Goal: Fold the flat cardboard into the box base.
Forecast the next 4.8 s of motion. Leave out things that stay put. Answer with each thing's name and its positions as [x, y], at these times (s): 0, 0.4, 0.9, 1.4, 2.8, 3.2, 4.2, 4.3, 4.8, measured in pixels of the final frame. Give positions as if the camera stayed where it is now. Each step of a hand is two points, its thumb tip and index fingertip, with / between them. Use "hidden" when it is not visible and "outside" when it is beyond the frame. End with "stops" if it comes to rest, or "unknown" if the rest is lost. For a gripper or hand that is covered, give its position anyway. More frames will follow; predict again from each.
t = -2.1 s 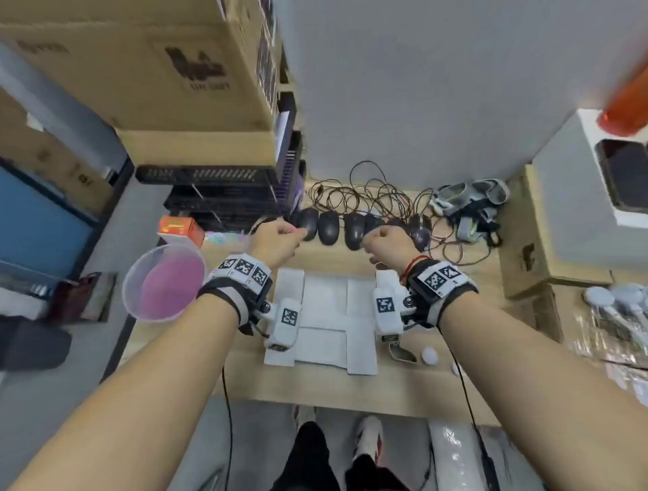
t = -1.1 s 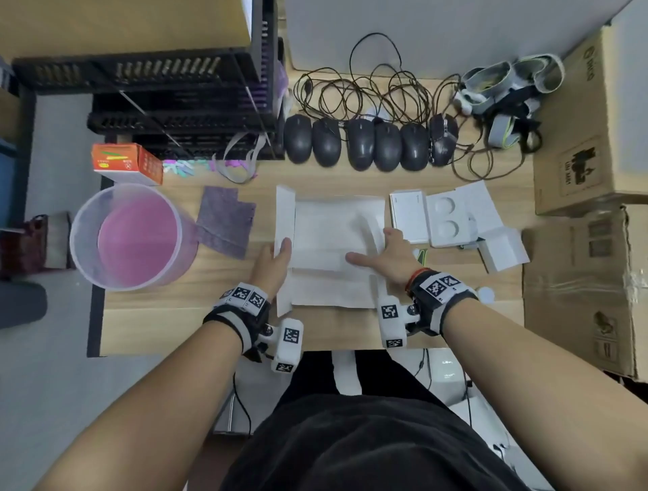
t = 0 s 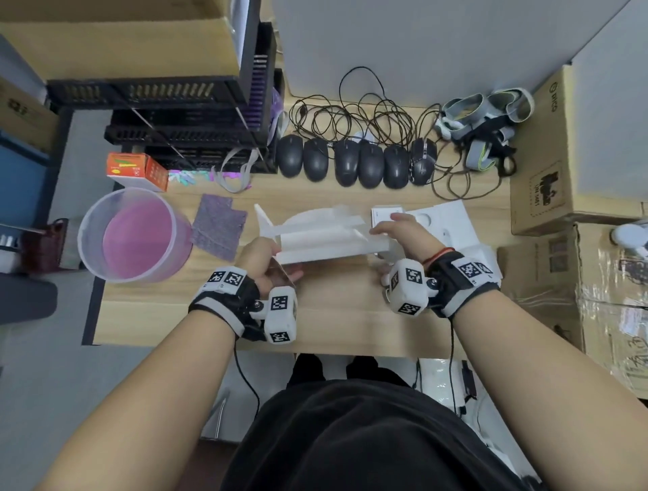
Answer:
white folding cardboard box: [324, 236] [328, 236] [317, 219] [330, 222] [348, 229] [350, 232] [342, 231] [340, 228] [326, 215]
left hand: [280, 258]/[286, 243] [296, 267]/[287, 244] [291, 256]/[280, 221] [306, 204]/[278, 215] [319, 230]/[306, 223] [319, 240]/[308, 234] [335, 240]/[317, 235] [340, 237]/[321, 232] [346, 239]/[327, 244]
right hand: [369, 234]/[384, 220] [386, 244]/[378, 229] [369, 245]/[372, 245] [376, 238]/[394, 212] [406, 207]/[411, 194] [402, 224]/[397, 194] [368, 231]/[369, 210] [366, 227]/[396, 195] [337, 222]/[352, 210]

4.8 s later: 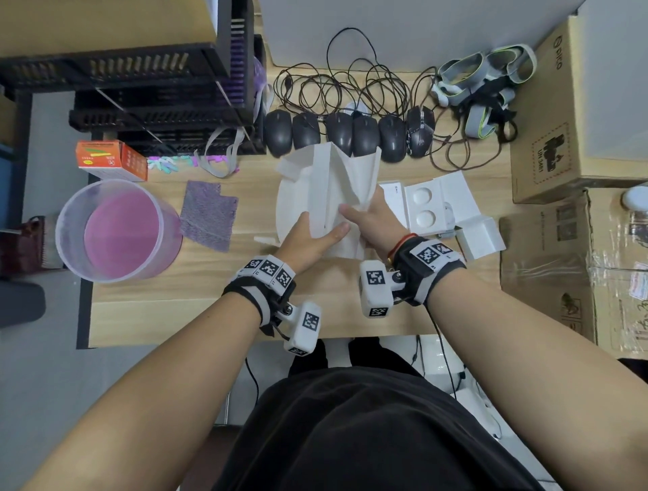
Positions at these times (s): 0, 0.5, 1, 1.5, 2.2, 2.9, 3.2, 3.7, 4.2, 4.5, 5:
white folding cardboard box: [326, 197] [322, 202] [322, 210] [314, 200] [325, 203] [328, 205] [339, 194] [337, 195] [345, 200] [340, 194] [313, 189]
left hand: [348, 222]/[328, 228] [327, 200]/[316, 202] [331, 192]/[335, 193] [326, 179]/[322, 174] [338, 183]/[334, 167] [354, 225]/[342, 188] [354, 253]/[336, 226] [344, 257]/[328, 221] [337, 259]/[331, 232] [332, 248]/[329, 222] [335, 234]/[327, 212]
right hand: [337, 204]/[350, 189] [353, 217]/[344, 197] [333, 201]/[344, 179] [321, 203]/[327, 162] [337, 163]/[331, 143] [334, 175]/[343, 150] [349, 163]/[364, 146] [356, 169]/[370, 155] [370, 171]/[382, 166] [349, 187]/[382, 169] [325, 218]/[343, 195]

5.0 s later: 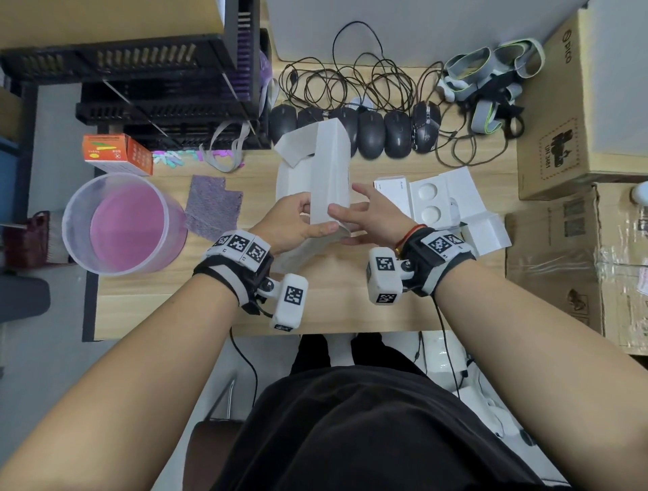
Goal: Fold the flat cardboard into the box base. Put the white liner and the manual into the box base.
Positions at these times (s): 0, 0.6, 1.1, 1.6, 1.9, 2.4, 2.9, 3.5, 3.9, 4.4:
white folding cardboard box: [319, 182] [340, 173] [321, 221] [318, 222] [317, 216] [323, 220] [324, 217] [325, 211] [320, 199] [318, 198]
white folded cardboard liner: [477, 212] [477, 212] [477, 212] [477, 212] [477, 212] [477, 212] [477, 212] [477, 212] [477, 212] [462, 187]
white tray with two round recesses: [429, 202] [429, 202] [429, 202] [429, 202] [429, 202] [431, 204] [430, 196] [386, 197] [386, 189] [381, 193]
left hand: [340, 228]/[332, 206] [316, 241]/[334, 214] [289, 263]/[304, 236] [304, 259]/[290, 208] [294, 263]/[280, 200] [313, 235]/[298, 213] [318, 228]/[312, 218] [307, 210]/[309, 199] [313, 222]/[313, 212] [315, 221]/[317, 212]
right hand: [331, 212]/[348, 189] [362, 172]/[362, 190] [379, 221]/[372, 239] [374, 240]/[377, 248] [396, 218]/[403, 224] [435, 209]/[446, 195] [439, 198]/[444, 198] [394, 202]/[405, 204] [395, 199]/[412, 211] [468, 194]/[469, 188]

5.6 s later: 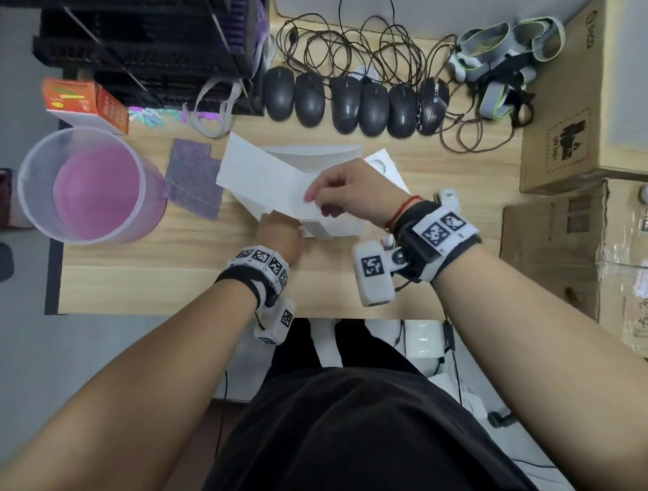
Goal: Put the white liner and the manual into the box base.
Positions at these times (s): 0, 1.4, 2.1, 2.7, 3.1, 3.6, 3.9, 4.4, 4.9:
white folding cardboard box: [319, 192] [308, 200] [317, 204] [311, 195] [302, 198] [301, 199] [300, 198] [302, 198] [301, 205]
white folded cardboard liner: [283, 189] [301, 218] [314, 218] [318, 213] [311, 217] stops
white manual booklet: [388, 185] [388, 185] [388, 185] [388, 185] [388, 185] [388, 185] [388, 185] [388, 185] [372, 140]
white tray with two round recesses: [383, 170] [383, 170] [383, 170] [383, 170] [381, 176] [378, 172] [423, 147] [428, 164] [419, 174]
left hand: [299, 221]/[296, 218] [276, 242]/[295, 232] [287, 233]/[290, 236] [293, 213]/[288, 168] [292, 233]/[283, 174] [291, 231]/[284, 176] [290, 233]/[285, 177] [297, 235]/[293, 178] [285, 216]/[277, 205]
right hand: [324, 198]/[313, 202] [332, 205]/[337, 203] [357, 202]/[356, 204] [355, 197]/[339, 206] [372, 196]/[410, 167] [395, 175]/[400, 165] [443, 158]/[444, 147] [413, 182]/[414, 182] [397, 159]/[405, 168]

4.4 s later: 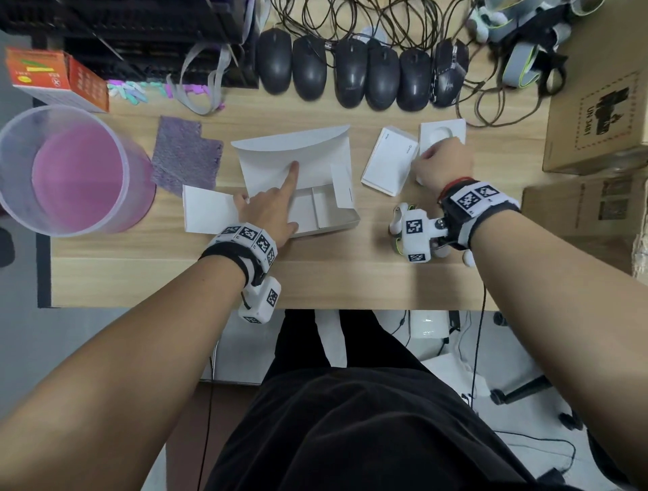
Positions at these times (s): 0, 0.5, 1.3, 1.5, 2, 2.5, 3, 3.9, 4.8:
white folding cardboard box: [302, 182] [302, 191] [293, 190] [295, 188] [295, 192] [299, 190] [294, 180] [302, 180] [321, 173]
white manual booklet: [390, 161] [377, 118] [255, 214] [268, 208] [270, 217] [279, 216] [290, 210] [304, 203] [304, 203]
white tray with two round recesses: [442, 142] [433, 155] [433, 155] [433, 155] [433, 155] [433, 155] [433, 155] [433, 155] [438, 142]
left hand: [297, 223]/[292, 160] [283, 203]/[275, 191] [259, 201]/[253, 180] [255, 215]/[247, 188] [253, 244]/[242, 184] [252, 237]/[261, 190] [245, 240]/[272, 199] [249, 237]/[277, 205] [270, 216]/[287, 147]
right hand: [425, 162]/[426, 162] [409, 137]/[417, 148] [294, 200]/[311, 206] [305, 191]/[319, 195] [303, 188]/[295, 187] [308, 218]/[304, 191] [336, 223]/[314, 180] [324, 203]/[351, 175] [430, 150]/[432, 138]

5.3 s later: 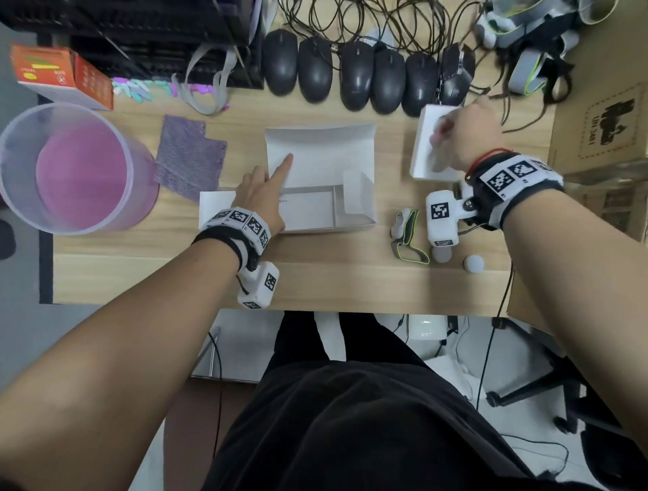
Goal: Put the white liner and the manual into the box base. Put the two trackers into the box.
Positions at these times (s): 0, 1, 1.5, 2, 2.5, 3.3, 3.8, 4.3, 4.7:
white folding cardboard box: [322, 180] [322, 183] [322, 183] [314, 182] [320, 186] [323, 190] [323, 188] [327, 194] [338, 195]
white tray with two round recesses: [438, 143] [301, 215] [312, 208] [311, 209] [309, 210] [309, 220] [310, 217] [326, 214] [326, 214]
left hand: [275, 226]/[286, 157] [293, 210]/[283, 196] [286, 205]/[289, 192] [279, 224]/[274, 180] [288, 235]/[284, 184] [288, 243]/[292, 207] [289, 244]/[288, 215] [295, 206]/[288, 194] [345, 215]/[340, 217]
right hand: [440, 143]/[440, 144] [321, 200]/[319, 205] [321, 200]/[338, 185] [327, 195]/[345, 192] [324, 201]/[339, 190] [342, 204]/[334, 205] [334, 217]/[340, 198] [368, 216]/[362, 217] [456, 215]/[474, 205]

